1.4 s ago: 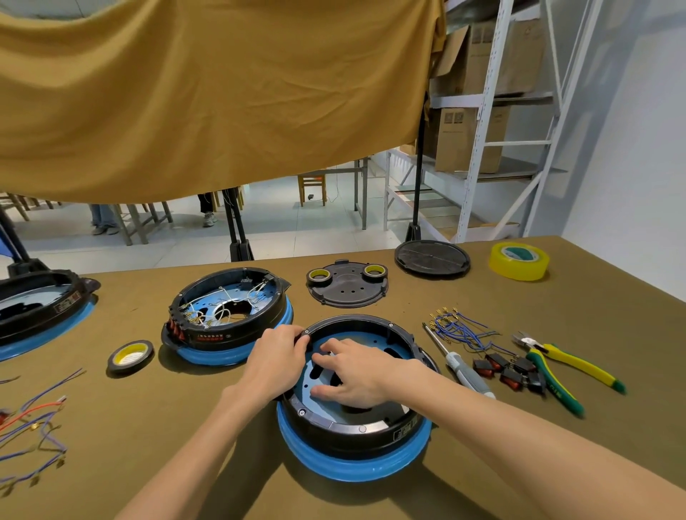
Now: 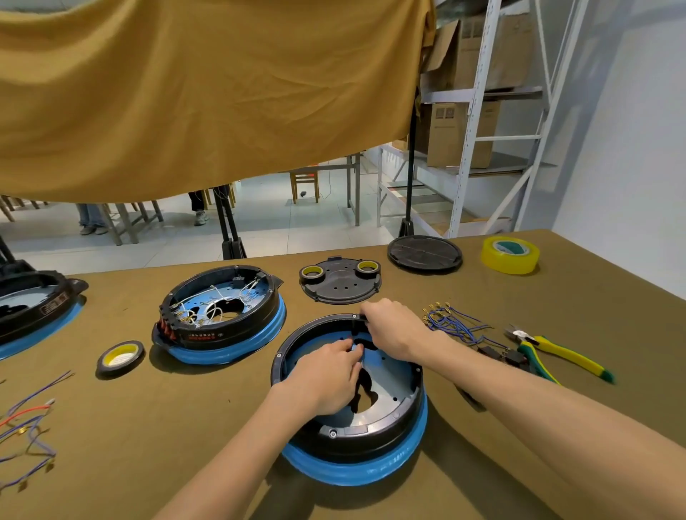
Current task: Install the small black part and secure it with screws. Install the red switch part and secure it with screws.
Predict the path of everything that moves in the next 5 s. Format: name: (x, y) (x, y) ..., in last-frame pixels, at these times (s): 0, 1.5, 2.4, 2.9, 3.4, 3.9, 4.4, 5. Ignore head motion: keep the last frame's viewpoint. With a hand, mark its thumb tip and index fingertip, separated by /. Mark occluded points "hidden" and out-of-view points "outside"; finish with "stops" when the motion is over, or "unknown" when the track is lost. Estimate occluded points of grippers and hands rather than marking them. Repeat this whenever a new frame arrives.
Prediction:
round black and blue housing: (348, 397) (351, 404) (355, 415) (357, 415) (349, 409) (355, 377) (355, 363) (357, 361)
left hand: (360, 360)/(362, 340) (382, 373)/(373, 371) (391, 395)/(393, 369) (402, 402)/(395, 359) (391, 384)/(386, 362) (410, 407)/(395, 388) (420, 381)/(392, 387) (424, 374)/(397, 380)
right hand: (374, 323)/(369, 321) (376, 327)/(389, 332) (367, 334)/(381, 345) (382, 334)/(381, 336) (396, 341)/(402, 355) (414, 339)/(412, 330) (483, 381)/(481, 377) (506, 376)/(502, 362)

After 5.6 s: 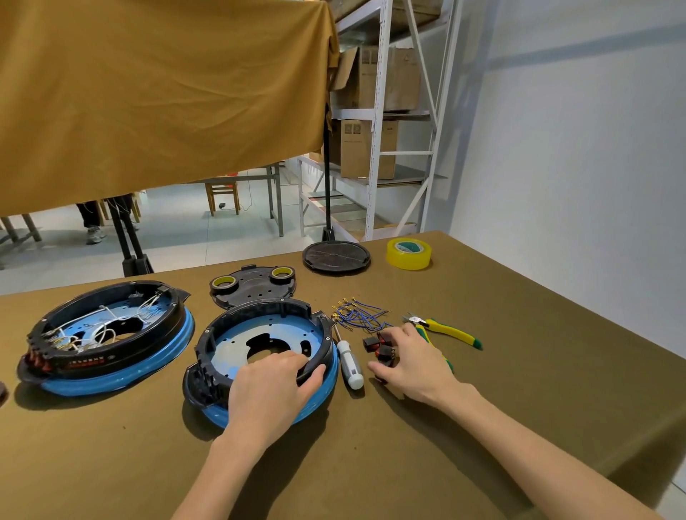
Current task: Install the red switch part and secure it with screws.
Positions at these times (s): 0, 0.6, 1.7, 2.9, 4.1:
round black and blue housing: (265, 361) (265, 362) (247, 385) (256, 372) (256, 373)
small black socket part: (385, 357) (389, 366) (334, 329) (286, 371) (278, 380)
left hand: (326, 363)/(308, 368) (326, 362)/(304, 377) (261, 423)/(272, 406) (291, 377)/(293, 354) (271, 376)/(281, 363)
right hand: (369, 357)/(381, 330) (377, 371)/(379, 347) (326, 338)/(325, 316) (299, 380)/(291, 355) (295, 376)/(277, 358)

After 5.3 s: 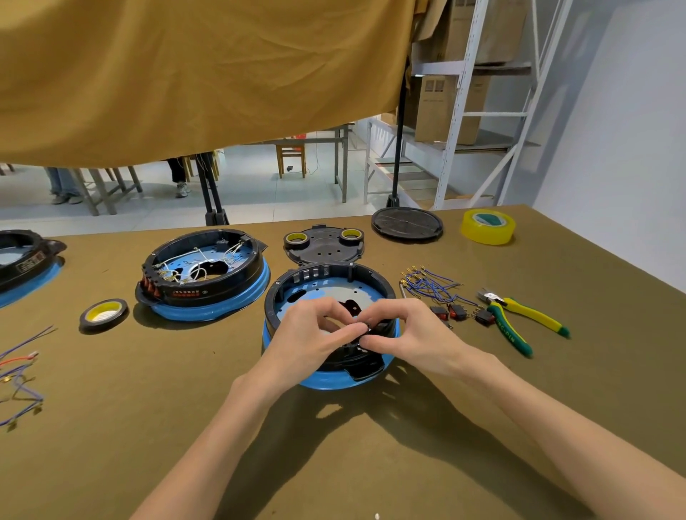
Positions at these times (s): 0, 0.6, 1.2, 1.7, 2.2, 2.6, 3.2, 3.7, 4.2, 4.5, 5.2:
small black socket part: (358, 333) (360, 339) (360, 334) (358, 336) (357, 340) (359, 341) hidden hidden (345, 339) (345, 338) (351, 337)
left hand: (362, 324)/(357, 321) (349, 342)/(360, 323) (343, 334)/(358, 316) (344, 349)/(359, 318) (347, 349)/(360, 325) (350, 348)/(361, 330) (323, 332)/(326, 342) (336, 341)/(335, 337) (344, 351)/(338, 343) (339, 350)/(337, 338) (334, 349)/(340, 337)
right hand: (363, 338)/(352, 321) (364, 344)/(361, 328) (363, 340)/(360, 324) (366, 339)/(362, 321) (366, 345)/(361, 326) (369, 346)/(363, 333) (352, 318)/(343, 295) (334, 323)/(360, 341) (344, 330)/(341, 335) (343, 325)/(338, 333) (334, 309)/(339, 324)

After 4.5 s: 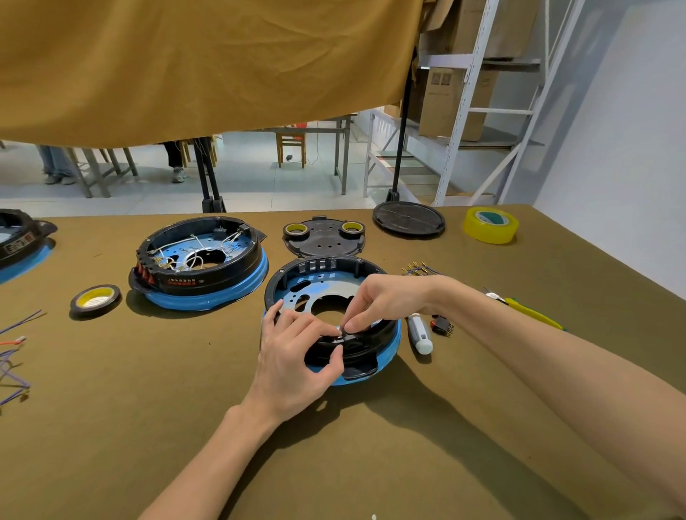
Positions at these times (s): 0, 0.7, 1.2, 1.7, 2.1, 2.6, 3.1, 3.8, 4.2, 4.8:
round black and blue housing: (332, 319) (332, 318) (331, 319) (332, 321) (336, 319) (336, 319) (342, 318) (338, 306) (336, 307) (318, 305)
small black socket part: (345, 333) (351, 333) hidden hidden hidden (363, 337) (355, 339) hidden hidden (274, 271)
red and black rocker switch: (441, 325) (441, 325) hidden hidden hidden hidden hidden (448, 317) (449, 301) (409, 299)
left hand: (339, 347)/(337, 334) (334, 345)/(340, 332) (335, 346)/(331, 334) (335, 347)/(328, 334) (338, 348)/(331, 335) (341, 348)/(353, 330) (339, 342)/(346, 336) (355, 330)/(354, 313) (358, 326)/(367, 309) (325, 327)/(333, 318)
right hand: (344, 321)/(338, 328) (334, 304)/(339, 319) (340, 314)/(345, 322) (331, 307)/(342, 322) (329, 308)/(352, 323) (365, 298)/(372, 324) (416, 297)/(411, 296) (435, 323)/(433, 306) (441, 307)/(438, 294) (399, 306)/(408, 288)

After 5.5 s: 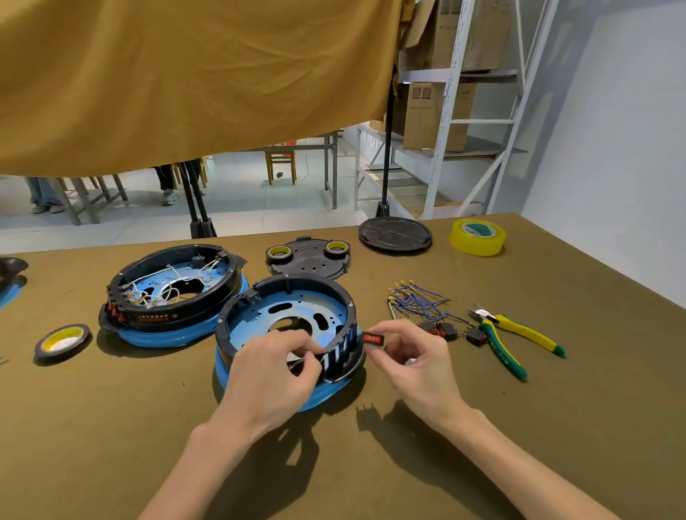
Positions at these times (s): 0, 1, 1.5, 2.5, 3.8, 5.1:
small black socket part: hidden (252, 295) (254, 297) (257, 296) (267, 292) (267, 292)
red and black rocker switch: (373, 339) (360, 350) (359, 345) (362, 351) (361, 354) (355, 355)
left hand: (311, 351)/(323, 354) (354, 367)/(348, 329) (356, 357)/(351, 344) (348, 348)/(356, 331) (345, 348)/(339, 334) (351, 341)/(335, 358)
right hand: (369, 345)/(368, 330) (355, 357)/(361, 331) (357, 355)/(356, 330) (360, 357)/(366, 343) (352, 356)/(356, 347) (347, 361)/(349, 353)

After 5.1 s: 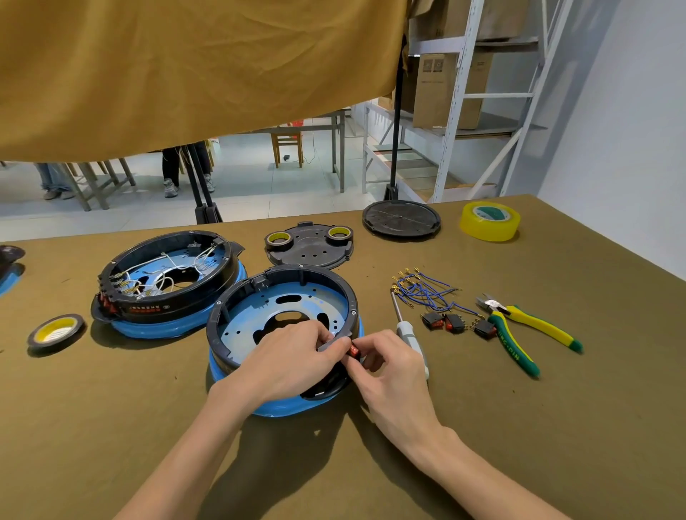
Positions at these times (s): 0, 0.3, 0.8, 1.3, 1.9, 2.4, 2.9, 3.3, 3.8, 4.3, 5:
small black socket part: (259, 283) (258, 284) (258, 283) (257, 283) (255, 284) (255, 285) (251, 285) (244, 288) (238, 292) stops
red and black rocker switch: (353, 351) (352, 351) (349, 351) (351, 348) (352, 357) (351, 354) (351, 353) (352, 346) (356, 338) stops
gray-handled screwdriver: (408, 338) (408, 338) (408, 338) (408, 338) (408, 338) (408, 338) (408, 338) (403, 345) (412, 331) (388, 325) (391, 327)
left hand: (349, 335)/(332, 352) (352, 336)/(328, 357) (335, 304)/(320, 342) (337, 312)/(328, 352) (358, 339)/(339, 350) (352, 333)/(340, 329) (351, 332)/(337, 352) (349, 326)/(333, 343) (355, 317)/(343, 327) stops
right hand: (344, 357)/(347, 348) (346, 358)/(348, 347) (346, 359)/(348, 348) (346, 356)/(349, 347) (345, 363)/(345, 347) (346, 359)/(347, 350) (353, 355)/(347, 347) (385, 321)/(398, 299) (402, 293)/(410, 303) (394, 286)/(397, 304) (395, 286)/(395, 310)

